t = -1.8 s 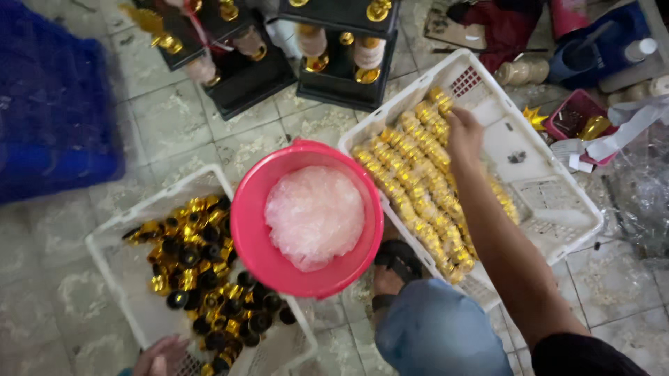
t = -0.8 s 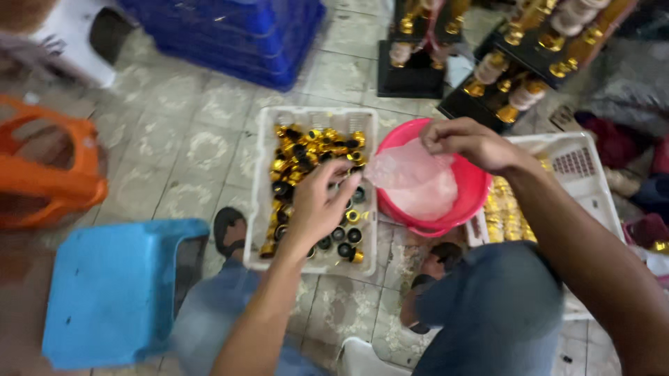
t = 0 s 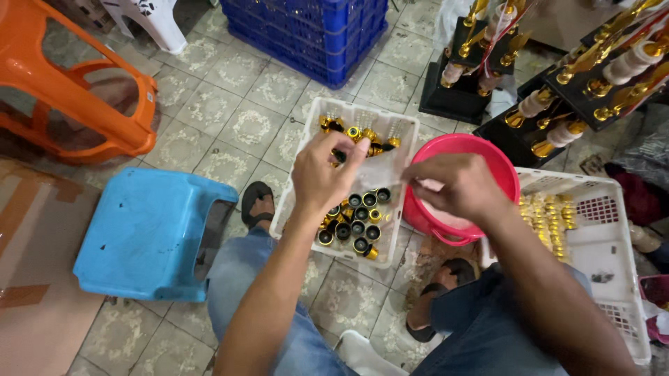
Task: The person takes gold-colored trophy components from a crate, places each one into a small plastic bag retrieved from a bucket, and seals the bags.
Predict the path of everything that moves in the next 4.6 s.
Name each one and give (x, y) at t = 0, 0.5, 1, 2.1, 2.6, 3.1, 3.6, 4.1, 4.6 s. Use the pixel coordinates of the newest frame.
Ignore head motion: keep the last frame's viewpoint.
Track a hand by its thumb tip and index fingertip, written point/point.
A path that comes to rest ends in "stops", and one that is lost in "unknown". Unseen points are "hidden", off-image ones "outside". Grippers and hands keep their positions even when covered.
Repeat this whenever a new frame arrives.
small clear plastic bag: (380, 171) (368, 190) (367, 153) (298, 113) (323, 106) (388, 129) (398, 131) (392, 131) (402, 134)
gold and black trophy component: hidden hidden hidden hidden (373, 128) (383, 149) (400, 138) (385, 126) (391, 126)
left hand: (370, 151)/(355, 158) (357, 189)/(356, 186) (350, 160)/(353, 161) (278, 124)/(277, 109) (315, 130)/(316, 128) (378, 164)/(373, 172) (386, 157)/(388, 159) (396, 169)/(395, 172) (395, 150)/(371, 124)
right hand: (411, 189)/(405, 182) (392, 189)/(392, 188) (387, 166)/(389, 144) (323, 216)/(326, 205) (373, 139)/(378, 140) (398, 150)/(388, 150) (407, 147)/(403, 147) (402, 140)/(383, 139) (397, 134)/(393, 141)

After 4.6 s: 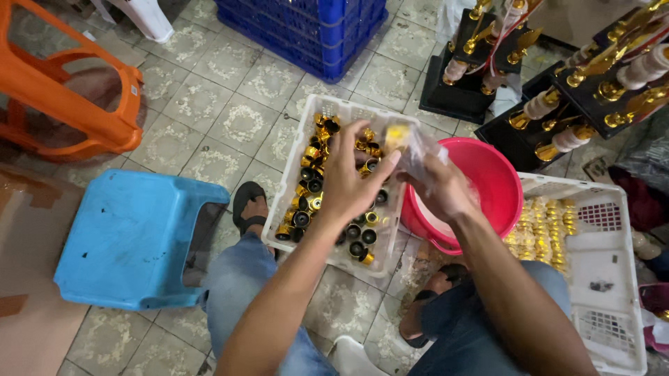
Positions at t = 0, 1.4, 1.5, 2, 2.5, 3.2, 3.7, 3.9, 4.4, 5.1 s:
small clear plastic bag: (408, 146) (408, 164) (399, 165) (393, 165) (385, 166) (392, 171) (400, 169) (400, 170) (389, 169) (382, 165)
gold and black trophy component: (396, 137) (400, 168) (390, 165) (390, 164) (385, 166) (392, 171) (400, 170) (400, 170) (389, 169) (382, 165)
left hand: (400, 166)/(374, 132) (397, 187)/(408, 165) (399, 185)/(398, 157) (390, 180)/(405, 153) (381, 175)/(391, 156) (383, 176)/(382, 164) (395, 185)/(395, 177) (392, 184)/(395, 179) (382, 181)/(378, 175) (391, 174)/(387, 167)
right hand: (403, 147)/(398, 152) (414, 171)/(416, 161) (412, 181)/(406, 167) (396, 178)/(407, 165) (377, 195)/(391, 145) (381, 196)/(381, 154) (396, 175)/(392, 156) (396, 176)/(392, 158) (391, 186)/(388, 156) (385, 191)/(391, 151)

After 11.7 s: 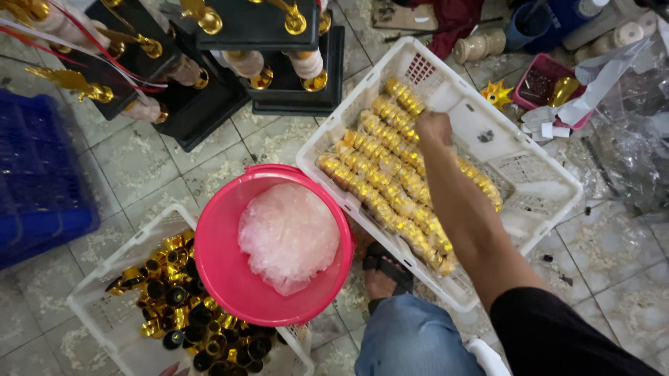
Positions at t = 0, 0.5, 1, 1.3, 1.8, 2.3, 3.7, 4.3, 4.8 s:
small clear plastic bag: hidden hidden hidden hidden hidden (215, 315) outside outside outside
right hand: (424, 119)/(424, 124) (411, 145)/(430, 122) (358, 154)/(358, 141) (270, 238)/(261, 224) (279, 226)/(285, 221) (229, 297)/(228, 290) outside (173, 354)/(189, 334) (151, 347)/(148, 333)

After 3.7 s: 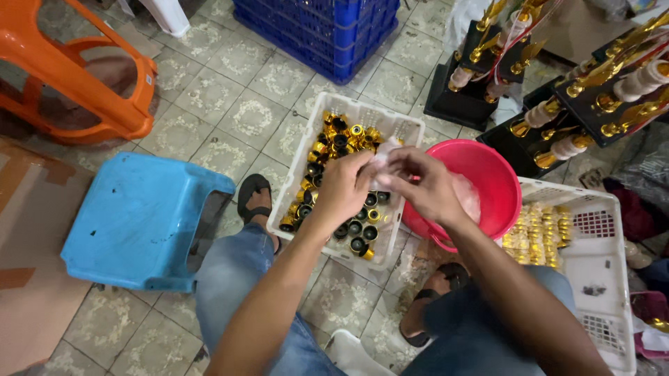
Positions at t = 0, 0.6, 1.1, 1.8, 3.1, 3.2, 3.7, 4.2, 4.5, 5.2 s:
small clear plastic bag: (384, 162) (281, 129) (256, 111) (378, 122) (412, 138) (416, 139) (412, 150) (416, 151) (401, 142) (397, 154)
gold and black trophy component: hidden hidden hidden (395, 148) (407, 132) (410, 131) (391, 145) (399, 150) (399, 138) (397, 154)
left hand: (375, 170)/(377, 179) (258, 128)/(255, 150) (234, 119)/(227, 105) (360, 128)/(354, 136) (411, 179)/(417, 177) (415, 185)/(415, 183) (406, 144)/(397, 136) (413, 173)/(408, 145) (405, 150)/(407, 118) (390, 159)/(394, 148)
right hand: (383, 182)/(388, 163) (364, 173)/(369, 177) (316, 160)/(322, 153) (409, 161)/(403, 156) (416, 173)/(400, 150) (417, 169)/(397, 155) (402, 168)/(398, 172) (426, 152)/(437, 139) (406, 172)/(401, 157) (389, 185)/(404, 138)

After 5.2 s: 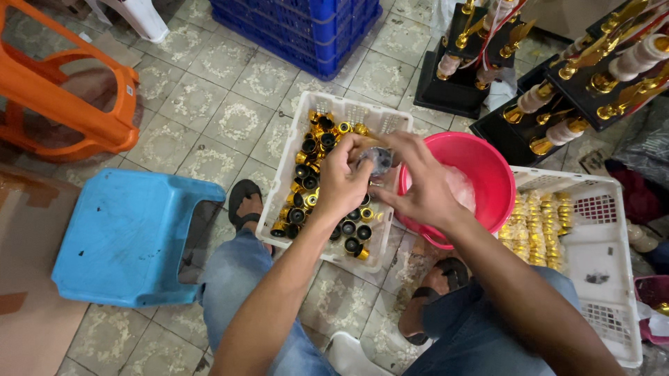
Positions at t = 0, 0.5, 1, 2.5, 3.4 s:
small clear plastic bag: (376, 160) (385, 166) (378, 172) stops
gold and black trophy component: (376, 160) (385, 166) (378, 172) stops
left hand: (371, 165)/(374, 152) (386, 184)/(390, 163) (385, 178)/(387, 169) (379, 173)/(387, 166) (375, 177)/(383, 164)
right hand: (370, 194)/(380, 144) (377, 189)/(381, 152) (369, 191)/(373, 161) (373, 188)/(372, 158) (376, 186)/(376, 154)

